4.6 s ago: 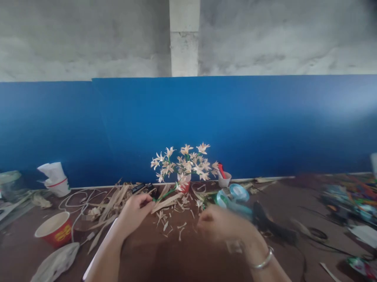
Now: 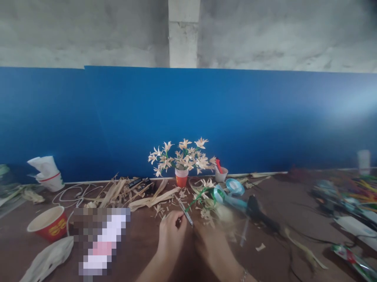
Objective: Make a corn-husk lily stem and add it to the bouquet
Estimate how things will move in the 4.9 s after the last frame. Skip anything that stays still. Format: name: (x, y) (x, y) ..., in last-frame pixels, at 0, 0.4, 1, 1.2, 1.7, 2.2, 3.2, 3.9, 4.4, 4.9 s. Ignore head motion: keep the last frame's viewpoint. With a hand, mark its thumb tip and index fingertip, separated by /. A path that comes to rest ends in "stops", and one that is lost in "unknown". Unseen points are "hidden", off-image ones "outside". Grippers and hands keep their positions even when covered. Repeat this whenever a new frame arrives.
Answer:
corn-husk lily sprig with green stem: (200, 194) (200, 198) (201, 200) (202, 201) (203, 201) (203, 201) (203, 200) (202, 196) (202, 196) (203, 200)
left hand: (181, 217)/(185, 220) (184, 219)/(188, 224) (184, 220)/(189, 224) (183, 220)/(190, 225) (183, 221)/(189, 226) (185, 221)/(190, 227) (184, 219)/(189, 224) (180, 216)/(185, 217) (181, 217)/(187, 218) (183, 218)/(188, 222)
right hand: (200, 241)/(191, 226) (197, 237)/(190, 229) (198, 236)/(191, 234) (199, 239)/(191, 226) (200, 240)/(191, 230) (200, 238)/(192, 231) (200, 238)/(190, 223) (201, 237)/(190, 226) (199, 237)/(191, 230) (199, 237)/(190, 227)

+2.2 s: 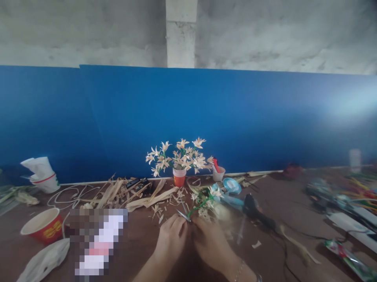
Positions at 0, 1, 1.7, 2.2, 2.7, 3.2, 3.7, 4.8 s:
corn-husk lily sprig with green stem: (201, 201) (200, 199) (200, 195) (200, 195) (201, 199) (180, 183) (195, 188) (206, 204)
left hand: (183, 221)/(188, 227) (182, 219)/(187, 223) (178, 215)/(183, 216) (179, 216)/(185, 217) (181, 217)/(186, 221) (170, 205)/(171, 207) (184, 210)/(181, 217) (187, 216)/(187, 222)
right hand: (197, 237)/(190, 230) (198, 237)/(188, 222) (199, 236)/(188, 225) (197, 236)/(188, 230) (197, 236)/(188, 226) (201, 236)/(196, 222) (198, 242)/(195, 237) (188, 207)/(190, 221)

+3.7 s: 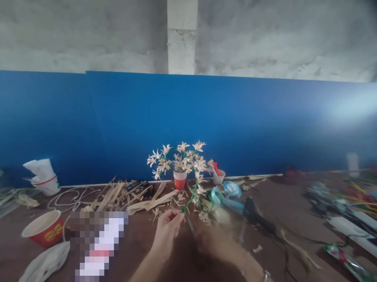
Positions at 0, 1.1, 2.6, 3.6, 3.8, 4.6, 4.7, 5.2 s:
corn-husk lily sprig with green stem: (195, 190) (206, 207) (200, 201) (194, 199) (195, 198) stops
black hot glue gun: (253, 213) (253, 213) (253, 213) (201, 228) stops
left hand: (184, 213)/(182, 220) (187, 219)/(188, 225) (185, 219)/(185, 221) (183, 215)/(183, 216) stops
right hand: (198, 246)/(196, 240) (189, 210)/(190, 224) (213, 217)/(214, 225) (200, 232)/(199, 230) stops

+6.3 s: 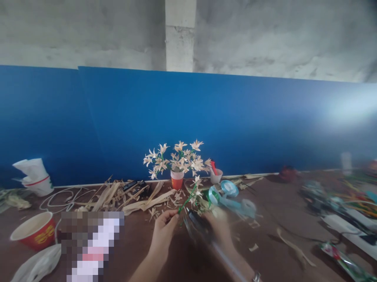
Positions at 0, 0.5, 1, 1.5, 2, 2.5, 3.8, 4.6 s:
corn-husk lily sprig with green stem: (193, 196) (209, 211) (214, 221) (214, 222) (213, 217) (215, 224) (213, 220) (211, 217)
black hot glue gun: (197, 223) (197, 210) (193, 208) (194, 210) (192, 210) (195, 210) (192, 211) hidden
left hand: (180, 214)/(180, 215) (193, 229)/(187, 231) (194, 231)/(191, 234) (192, 229)/(192, 234) (193, 228)/(190, 233) (197, 232)/(192, 236) (194, 231)/(190, 235) (193, 234)/(189, 236)
right hand: (204, 229)/(201, 225) (208, 223)/(201, 205) (203, 220)/(198, 203) (202, 223)/(197, 204) (199, 223)/(196, 205) (202, 221)/(195, 203) (199, 225)/(194, 203) unknown

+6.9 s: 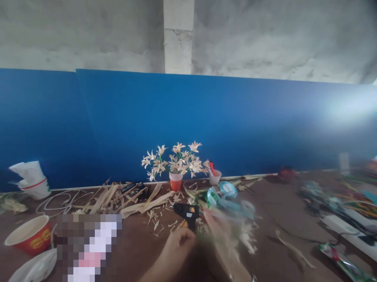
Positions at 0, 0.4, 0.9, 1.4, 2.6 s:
corn-husk lily sprig with green stem: (226, 237) (230, 250) (231, 254) (232, 257) (236, 253)
left hand: (198, 240)/(195, 244) (198, 240)/(196, 247) (197, 243)/(197, 248) (198, 244)/(198, 250) (203, 248)/(200, 252)
right hand: (206, 213)/(203, 212) (205, 212)/(204, 218) (205, 213)/(203, 220) (205, 213)/(203, 222) (192, 220)/(188, 222)

